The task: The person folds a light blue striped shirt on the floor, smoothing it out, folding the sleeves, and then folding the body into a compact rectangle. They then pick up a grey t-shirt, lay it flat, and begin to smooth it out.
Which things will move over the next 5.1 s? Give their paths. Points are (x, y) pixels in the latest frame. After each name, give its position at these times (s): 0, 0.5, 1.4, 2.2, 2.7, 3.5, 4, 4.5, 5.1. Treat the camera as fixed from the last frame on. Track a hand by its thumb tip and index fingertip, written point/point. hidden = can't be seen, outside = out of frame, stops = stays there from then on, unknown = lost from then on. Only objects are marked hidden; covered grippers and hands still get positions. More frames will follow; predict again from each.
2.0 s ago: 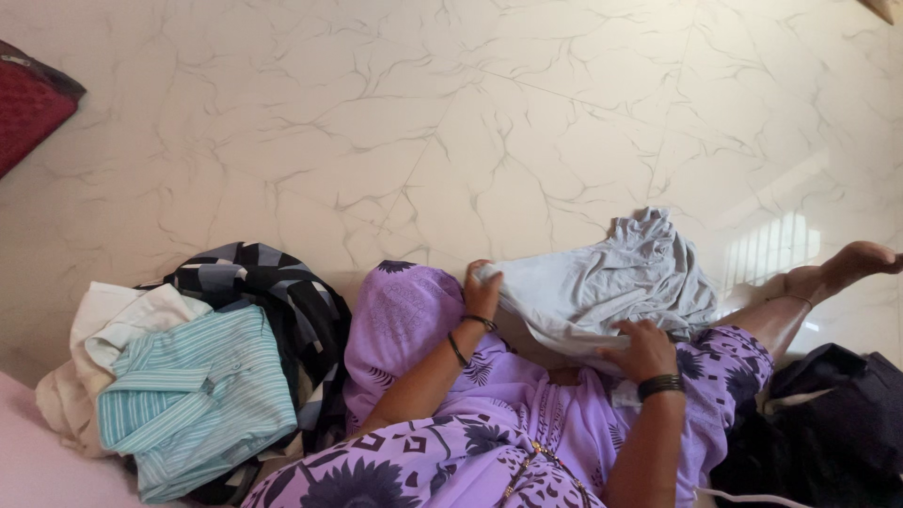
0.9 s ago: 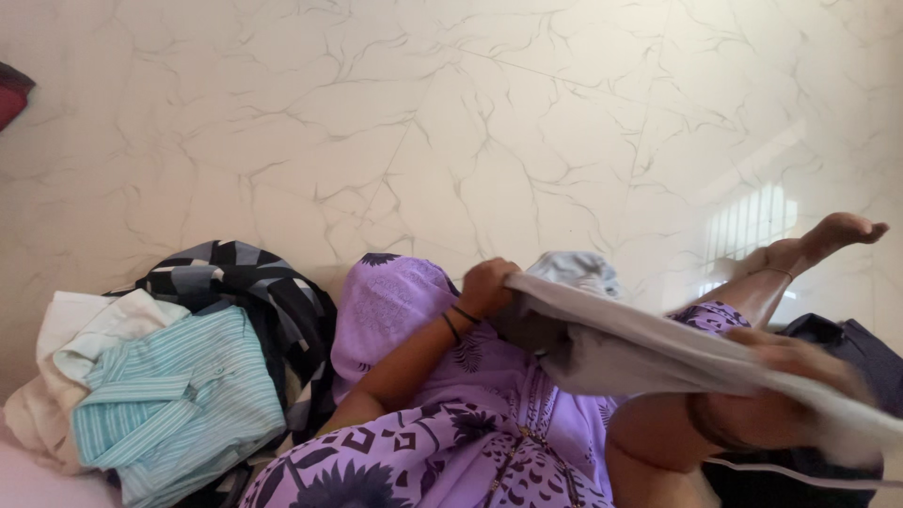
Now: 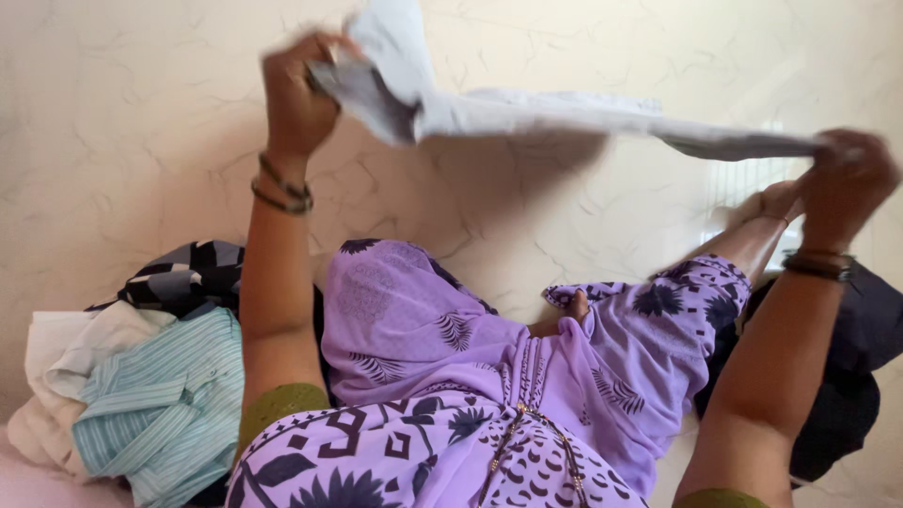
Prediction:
grey t-shirt: (550, 116) (538, 155) (546, 165) (543, 190) (535, 177) (537, 177) (537, 178) (536, 178) (529, 176)
left hand: (354, 76)/(357, 73) (449, 256)/(439, 252) (448, 266)/(434, 213) (521, 231)/(522, 200) (470, 197)/(449, 168) (447, 196)/(428, 163) (451, 188)/(427, 157) (449, 185)/(428, 154) (448, 180)/(426, 151)
right hand: (829, 153)/(819, 150) (659, 258)/(656, 256) (656, 272)/(661, 267) (509, 220)/(516, 199) (591, 213)/(614, 193) (457, 202)/(464, 171) (634, 200)/(668, 185) (442, 221)/(455, 189) (629, 232)/(659, 220)

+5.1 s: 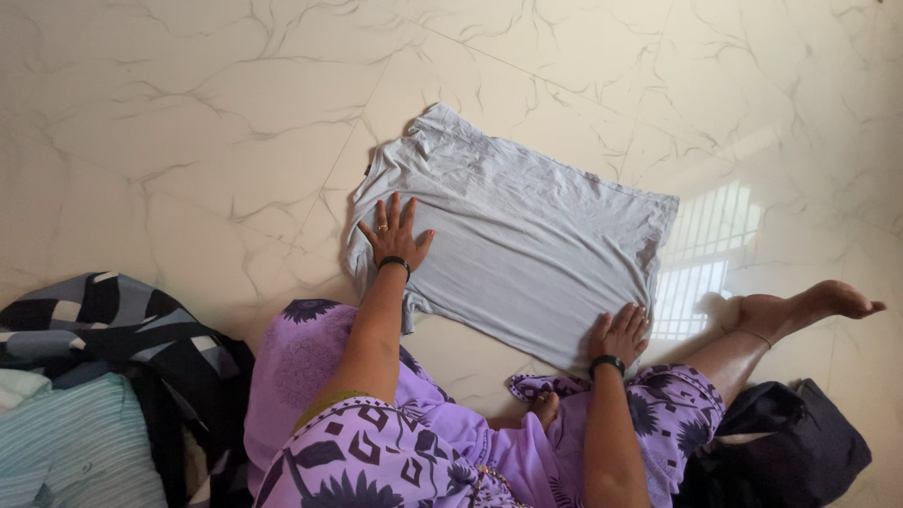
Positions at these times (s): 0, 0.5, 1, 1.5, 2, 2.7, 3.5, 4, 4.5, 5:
grey t-shirt: (515, 240) (517, 245) (511, 241) (510, 239) (527, 225) (526, 233) (517, 245) (514, 245) (519, 250) (512, 237)
left hand: (431, 233)/(411, 199) (427, 231)/(408, 196) (426, 234)/(408, 198) (513, 297)/(503, 259) (415, 227)/(380, 202) (420, 209)/(398, 172) (422, 249)/(397, 217) (492, 300)/(493, 267) (463, 286)/(442, 253) (411, 245)/(377, 220)
right hand: (608, 311)/(637, 301) (448, 288)/(465, 259) (584, 312)/(615, 297) (585, 311)/(615, 296) (600, 310)/(630, 298) (598, 317)/(629, 302) (603, 318)/(628, 304) (507, 304)/(521, 280) (547, 313)/(568, 292) (600, 323)/(626, 309)

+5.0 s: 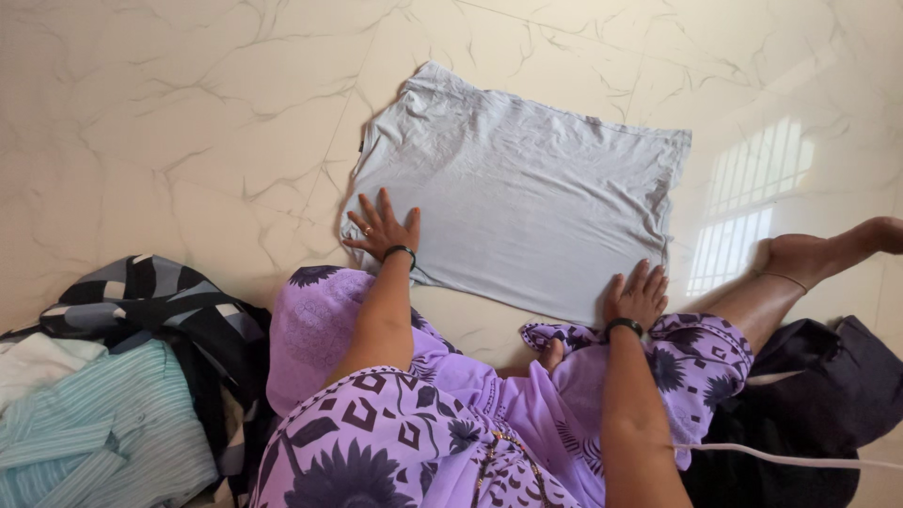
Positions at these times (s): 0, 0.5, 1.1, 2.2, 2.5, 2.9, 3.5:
left hand: (418, 212)/(381, 190) (412, 188)/(370, 161) (388, 246)/(356, 233) (383, 242)/(384, 243) (380, 239)/(371, 243) (375, 150)/(357, 142) (356, 196)/(350, 199)
right hand: (620, 274)/(648, 258) (634, 262)/(663, 249) (629, 304)/(667, 284) (650, 310)/(646, 308) (659, 300)/(655, 301) (665, 260)/(688, 251) (646, 277)/(659, 280)

